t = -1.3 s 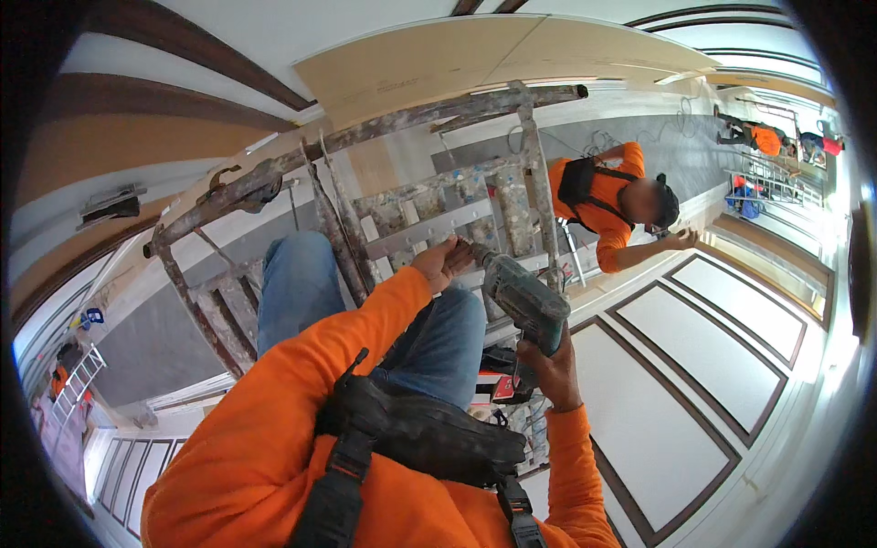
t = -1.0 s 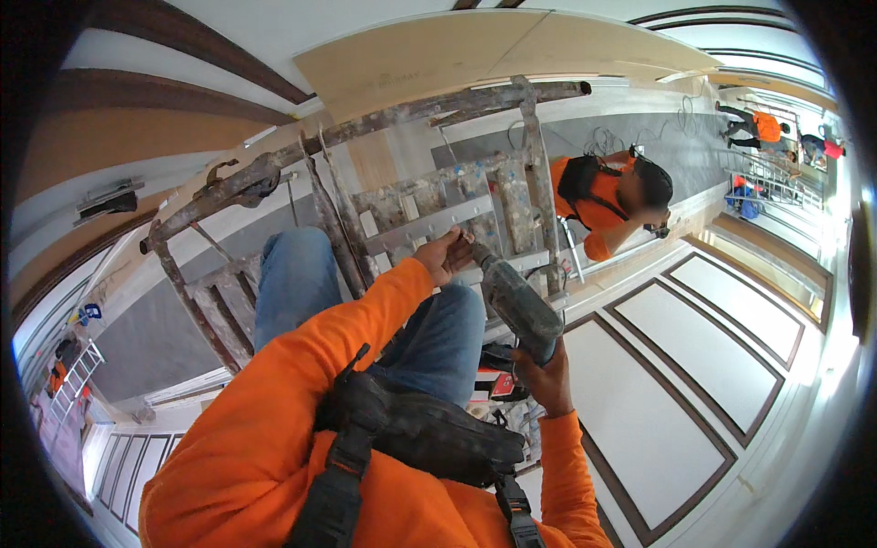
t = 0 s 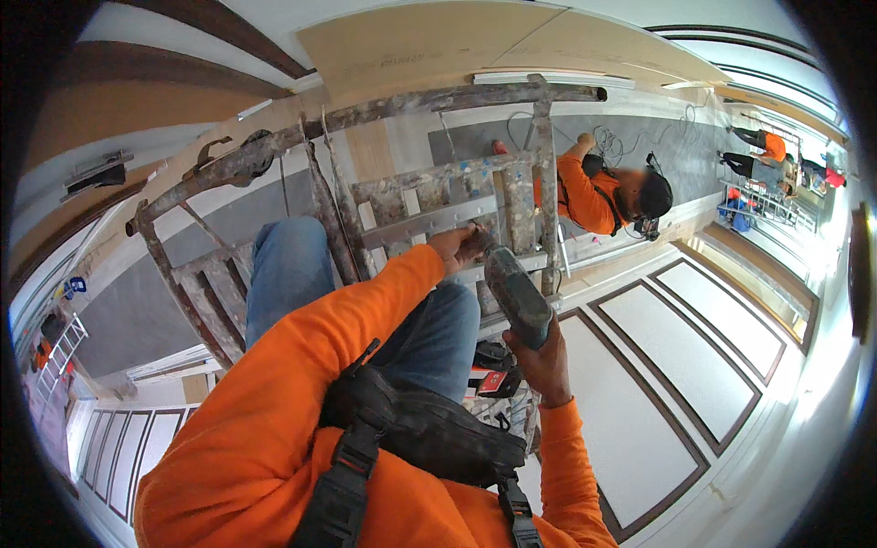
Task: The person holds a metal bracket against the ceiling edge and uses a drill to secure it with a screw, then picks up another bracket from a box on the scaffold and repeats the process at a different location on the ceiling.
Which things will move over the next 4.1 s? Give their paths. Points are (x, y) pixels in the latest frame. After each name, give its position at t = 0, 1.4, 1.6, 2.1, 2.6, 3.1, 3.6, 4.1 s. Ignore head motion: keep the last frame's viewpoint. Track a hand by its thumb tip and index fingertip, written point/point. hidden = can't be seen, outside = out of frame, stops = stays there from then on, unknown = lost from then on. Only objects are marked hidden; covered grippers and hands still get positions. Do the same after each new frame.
teal corded power drill: (517, 295) (517, 266) (523, 263) (525, 267) (530, 264) (539, 257) stops
left hand: (471, 223)/(479, 227) (467, 219)/(478, 222) (480, 216)/(491, 216) (484, 217)/(491, 217) (497, 212)/(513, 225) (501, 206)/(516, 217) stops
right hand: (508, 337)/(535, 302) (510, 297)/(534, 262) (514, 299)/(537, 265) (517, 305)/(538, 269) (519, 299)/(538, 262) (528, 294)/(542, 264) stops

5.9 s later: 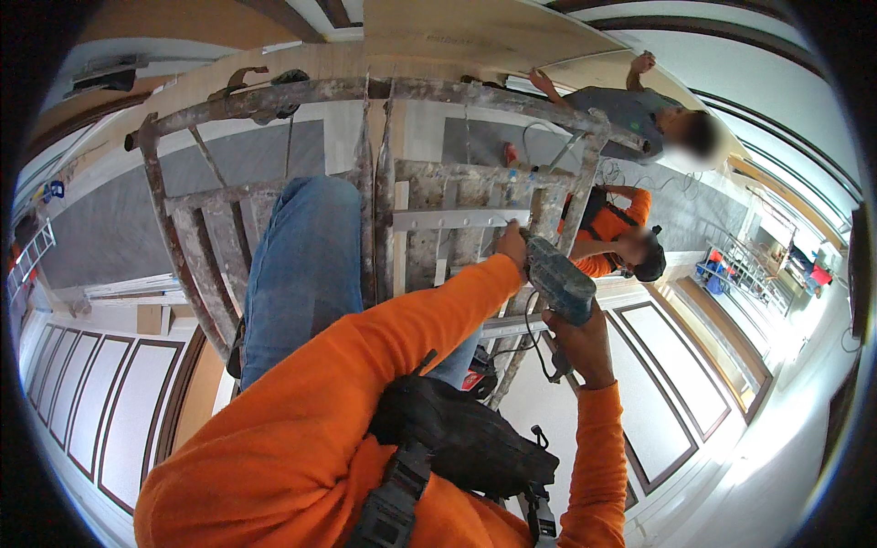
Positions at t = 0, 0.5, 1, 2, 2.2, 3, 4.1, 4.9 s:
left hand: (519, 222)/(530, 230) (510, 222)/(520, 222) (509, 222)/(523, 224) (536, 225)/(546, 238) stops

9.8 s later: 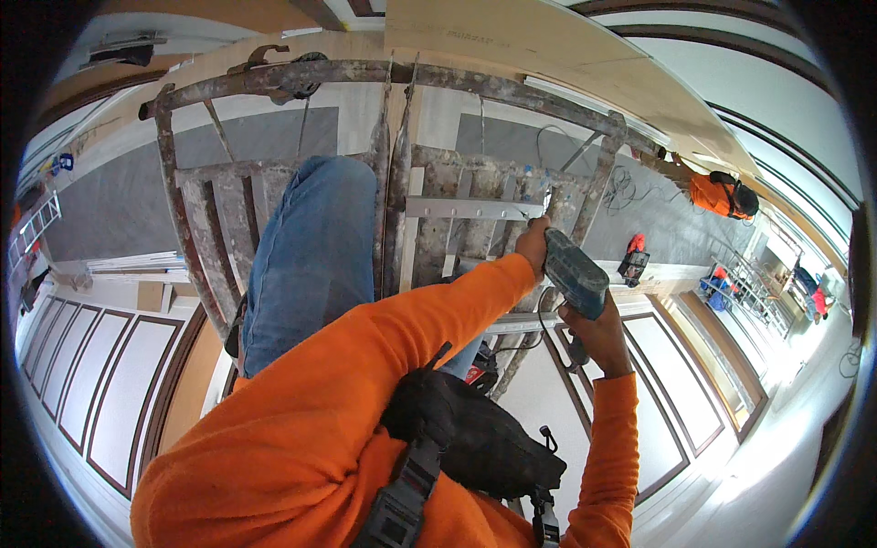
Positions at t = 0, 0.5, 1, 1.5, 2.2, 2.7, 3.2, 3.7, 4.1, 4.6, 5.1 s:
teal corded power drill: (574, 273) (573, 272) (573, 273) (567, 280) (489, 318) (483, 316) (466, 293) (466, 282) (460, 287) (474, 286) (474, 284)
left hand: (545, 215)/(554, 229) (545, 217)/(554, 230) (526, 212)/(540, 224) (527, 215)/(533, 219) (467, 224)/(476, 228) (460, 218)/(466, 225) (447, 215)/(455, 216) (442, 211)/(455, 213) (462, 228)/(466, 247) (471, 229)/(473, 244) (471, 228)/(476, 243)
right hand: (564, 311)/(575, 287) (563, 313)/(575, 286) (567, 316)/(575, 292) (562, 324)/(573, 300) (475, 370)/(518, 319) (465, 373)/(510, 322) (451, 348)/(490, 297) (454, 335)/(487, 282) (446, 332)/(481, 278) (454, 331)/(490, 278) (456, 330)/(490, 278)

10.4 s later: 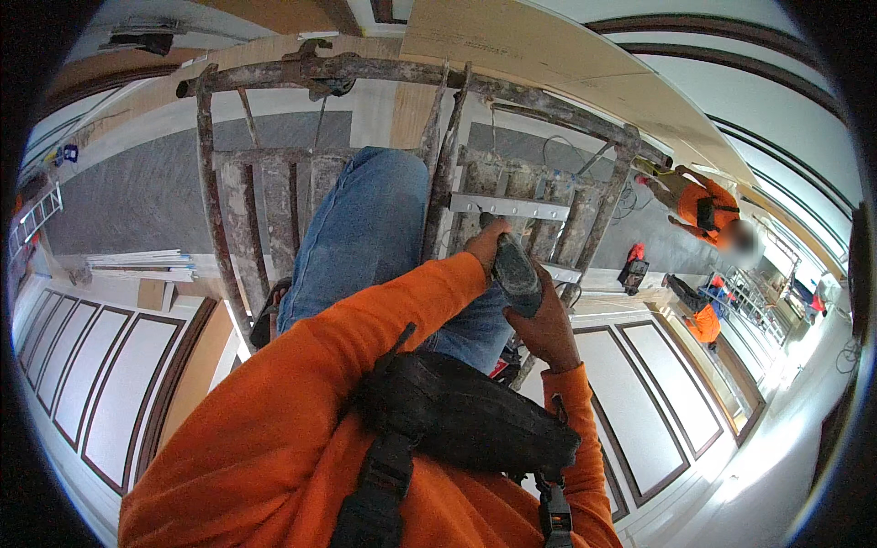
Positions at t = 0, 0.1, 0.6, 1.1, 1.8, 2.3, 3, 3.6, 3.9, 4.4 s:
left hand: (505, 221)/(509, 235) (506, 222)/(510, 234) (504, 221)/(508, 234) (501, 220)/(505, 233) (480, 214)/(498, 227) (479, 219)/(495, 228) (468, 204)/(473, 212) (479, 201)/(484, 213) (480, 201)/(483, 213) (478, 209)/(485, 217)
right hand: (508, 310)/(531, 260) (507, 311)/(531, 260) (503, 312)/(530, 258) (503, 309)/(527, 256) (504, 314)/(527, 260) (506, 315)/(529, 262) (509, 313)/(531, 260) (510, 314)/(531, 263) (509, 318)/(533, 266) (513, 337)/(537, 290)

